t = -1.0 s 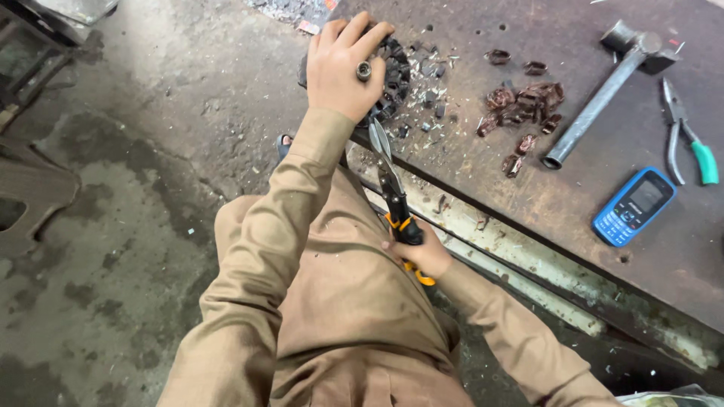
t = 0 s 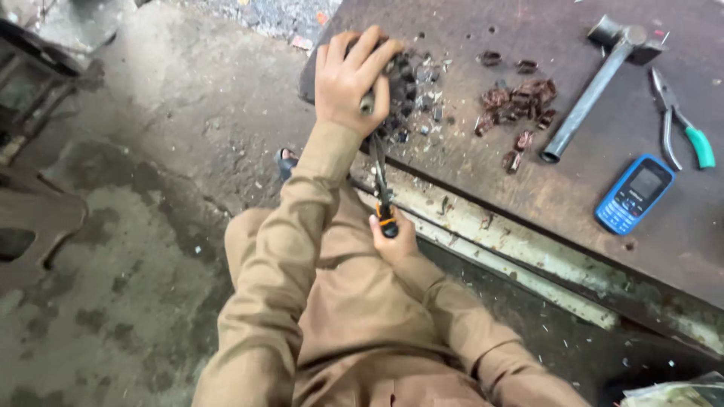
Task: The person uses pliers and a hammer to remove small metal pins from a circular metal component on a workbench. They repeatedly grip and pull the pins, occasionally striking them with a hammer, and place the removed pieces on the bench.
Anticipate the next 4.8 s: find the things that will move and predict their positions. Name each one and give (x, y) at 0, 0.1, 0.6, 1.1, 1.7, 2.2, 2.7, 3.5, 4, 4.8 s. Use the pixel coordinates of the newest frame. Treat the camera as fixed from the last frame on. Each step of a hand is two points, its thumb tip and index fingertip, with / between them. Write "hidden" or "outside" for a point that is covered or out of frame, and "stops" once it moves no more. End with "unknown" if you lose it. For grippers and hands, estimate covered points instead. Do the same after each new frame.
round slotted metal stator with shaft: (372, 93) (372, 103) (374, 107) (388, 108) (373, 105) (374, 84) (386, 114) (386, 81) (381, 101) (388, 119)
snips with yellow and black handles: (384, 194) (383, 199) (404, 219) (390, 197) (411, 218) (431, 199) (447, 237) (402, 188) (372, 213) (350, 214)
left hand: (378, 85)/(394, 54) (378, 89)/(397, 56) (382, 94)/(398, 63) (394, 99)/(417, 68) (399, 45)/(373, 57) (384, 31)/(361, 47) (423, 46)/(403, 72) (422, 31)/(406, 58) (425, 68)/(406, 88) (437, 93)/(417, 107)
right hand: (375, 222)/(380, 213) (371, 218)/(377, 214) (395, 255)/(395, 252) (381, 213)/(387, 210) (406, 246)/(412, 253) (419, 229)/(439, 243) (436, 275)/(465, 289) (398, 207)/(412, 211) (357, 224)/(378, 234) (333, 226)/(359, 232)

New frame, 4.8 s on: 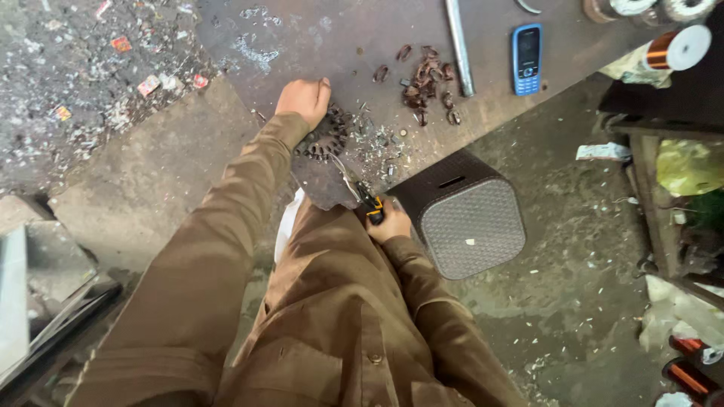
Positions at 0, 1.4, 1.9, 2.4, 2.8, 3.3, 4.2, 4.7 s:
snips with yellow and black handles: (364, 194) (355, 202) (362, 215) (361, 217) (377, 196) (377, 200) (378, 194) (369, 193)
left hand: (326, 80)/(319, 97) (322, 86)/(314, 105) (321, 84)/(315, 104) (313, 80)/(317, 100) (300, 84)/(305, 102) (309, 83)/(310, 103) (318, 78)/(317, 98) (308, 72)/(311, 94)
right hand: (369, 213)/(380, 195) (356, 221)/(370, 207) (365, 245)/(377, 221) (360, 248)/(360, 236) (376, 216)/(389, 210) (375, 217)/(384, 227) (372, 208)/(388, 205) (360, 205)/(376, 202)

